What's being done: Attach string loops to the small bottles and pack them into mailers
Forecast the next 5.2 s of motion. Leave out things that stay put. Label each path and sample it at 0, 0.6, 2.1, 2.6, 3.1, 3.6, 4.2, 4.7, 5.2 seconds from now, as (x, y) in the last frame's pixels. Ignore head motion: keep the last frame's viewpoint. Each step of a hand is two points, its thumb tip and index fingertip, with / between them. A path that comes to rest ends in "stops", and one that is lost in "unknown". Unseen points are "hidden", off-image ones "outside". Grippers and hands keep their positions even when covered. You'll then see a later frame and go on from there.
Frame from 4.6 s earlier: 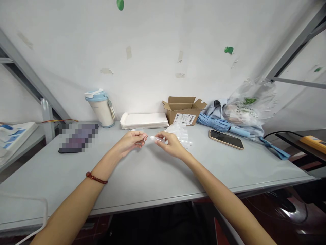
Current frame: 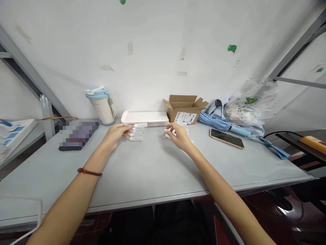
small clear bottle with white cap and string: (141, 125) (133, 128) hidden hidden hidden hidden hidden hidden hidden
small clear bottle with white cap and string: hidden (171, 132) (159, 135) (158, 136) (159, 137) (158, 138) (158, 134) stops
left hand: (134, 127)/(133, 128) (128, 127)/(129, 125) (152, 133)/(151, 136) (151, 133)/(151, 136) (155, 136)/(150, 142) (155, 137)/(150, 143) (152, 131)/(149, 138) (152, 133)/(150, 138) (152, 134)/(151, 138)
right hand: (167, 131)/(165, 129) (172, 135)/(170, 130) (160, 137)/(159, 134) (158, 139)/(158, 135) (158, 138)/(157, 135) (157, 139)/(156, 137) (157, 135)/(158, 133) stops

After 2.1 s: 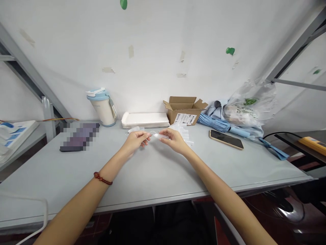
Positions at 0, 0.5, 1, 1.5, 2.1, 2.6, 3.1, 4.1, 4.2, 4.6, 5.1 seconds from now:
small clear bottle with white cap and string: (159, 136) (158, 137) (159, 138) (158, 139) (158, 135) (157, 136) (157, 136) (160, 131) (158, 133) (158, 136) (142, 129)
left hand: (152, 134)/(152, 137) (152, 134)/(151, 137) (155, 137)/(150, 143) (156, 138)/(151, 144) (152, 133)/(150, 139) (153, 134)/(151, 139) (153, 135)/(152, 139) (150, 130)/(151, 135) (152, 131)/(152, 136) (154, 136)/(152, 142) (137, 127)/(135, 131)
right hand: (160, 138)/(159, 135) (158, 140)/(158, 136) (158, 139)/(157, 136) (157, 140)/(156, 138) (158, 137)/(158, 134) (161, 136)/(159, 134) (160, 138)/(159, 136) (163, 134)/(162, 130) (161, 135)/(160, 132) (160, 138)/(159, 136) (171, 129)/(169, 127)

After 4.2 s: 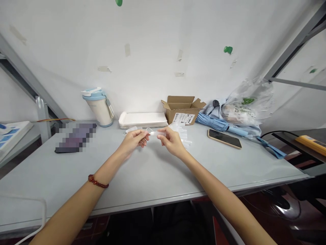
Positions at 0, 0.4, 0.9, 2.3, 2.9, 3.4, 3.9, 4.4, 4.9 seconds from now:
small clear bottle with white cap and string: (156, 133) (156, 136) (140, 129) (131, 129) hidden hidden hidden hidden hidden
small clear bottle with white cap and string: hidden hidden hidden (169, 127) (160, 129) (156, 132) (156, 132) (155, 134) (155, 136)
left hand: (149, 131)/(150, 137) (152, 136)/(150, 142) (135, 127)/(133, 131) (126, 128)/(127, 130) (148, 132)/(147, 136) (150, 135)/(148, 139) (149, 134)/(149, 137) (150, 136)/(149, 138) (151, 139)/(149, 141)
right hand: (158, 135)/(158, 132) (158, 138)/(157, 136) (170, 129)/(167, 127) (171, 132)/(166, 129) (166, 129)/(162, 126) (164, 131)/(160, 128) (163, 132)/(159, 129) (161, 135)/(157, 133) (161, 136)/(157, 133)

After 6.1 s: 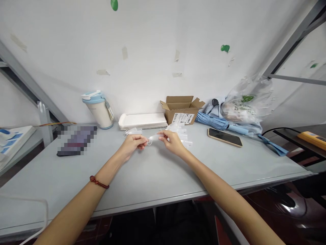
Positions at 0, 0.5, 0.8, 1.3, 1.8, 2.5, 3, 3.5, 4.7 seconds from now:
small clear bottle with white cap and string: (154, 137) (155, 137) (155, 136) (154, 137) (154, 138) (134, 128) (134, 135) (134, 134) hidden
small clear bottle with white cap and string: hidden hidden hidden hidden hidden hidden hidden (171, 126) (158, 133)
left hand: (149, 140)/(147, 144) (150, 138)/(148, 143) (147, 133)/(149, 140) (150, 137)/(148, 143) (149, 137)/(148, 144) (127, 127)/(127, 131) (133, 136)/(129, 140) (130, 133)/(127, 138) (148, 138)/(148, 139)
right hand: (160, 137)/(157, 136) (160, 137)/(157, 135) (160, 136)/(157, 134) (159, 137)/(156, 136) (159, 138)/(156, 137) (170, 129)/(168, 128) (170, 132)/(167, 128) (171, 135)/(166, 131) (164, 132)/(161, 130)

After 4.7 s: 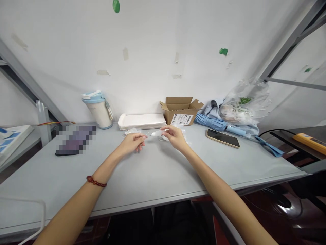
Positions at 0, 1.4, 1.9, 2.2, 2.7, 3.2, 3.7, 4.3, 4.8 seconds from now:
right hand: (163, 133)/(161, 131) (160, 135)/(158, 133) (157, 139)/(155, 137) (157, 137)/(155, 134) (156, 135)/(155, 136) (156, 138)/(154, 139) (156, 138)/(154, 140) (156, 137)/(154, 139) (156, 136)/(155, 133)

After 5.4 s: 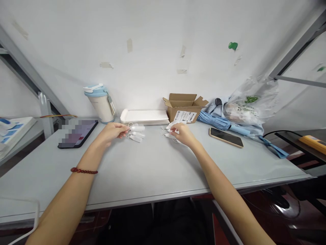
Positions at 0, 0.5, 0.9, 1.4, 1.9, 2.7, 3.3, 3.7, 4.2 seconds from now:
small clear bottle with white cap and string: hidden (169, 135) (167, 134) (164, 131) (161, 135) (161, 135) (160, 138) (159, 139) (159, 140)
left hand: (132, 129)/(129, 131) (131, 131)/(128, 133) (127, 128)/(126, 131) (149, 132)/(149, 130) (154, 135)/(153, 139) (154, 135)/(155, 139) (155, 138)/(152, 143) (155, 140)/(153, 144) (156, 141)/(153, 145)
right hand: (171, 132)/(170, 132) (170, 138)/(169, 135) (168, 136)/(167, 133) (165, 130)/(164, 133) (162, 131)/(163, 136) (161, 131)/(163, 137) (160, 133)/(161, 139) (159, 135)/(158, 138) (158, 136)/(158, 140)

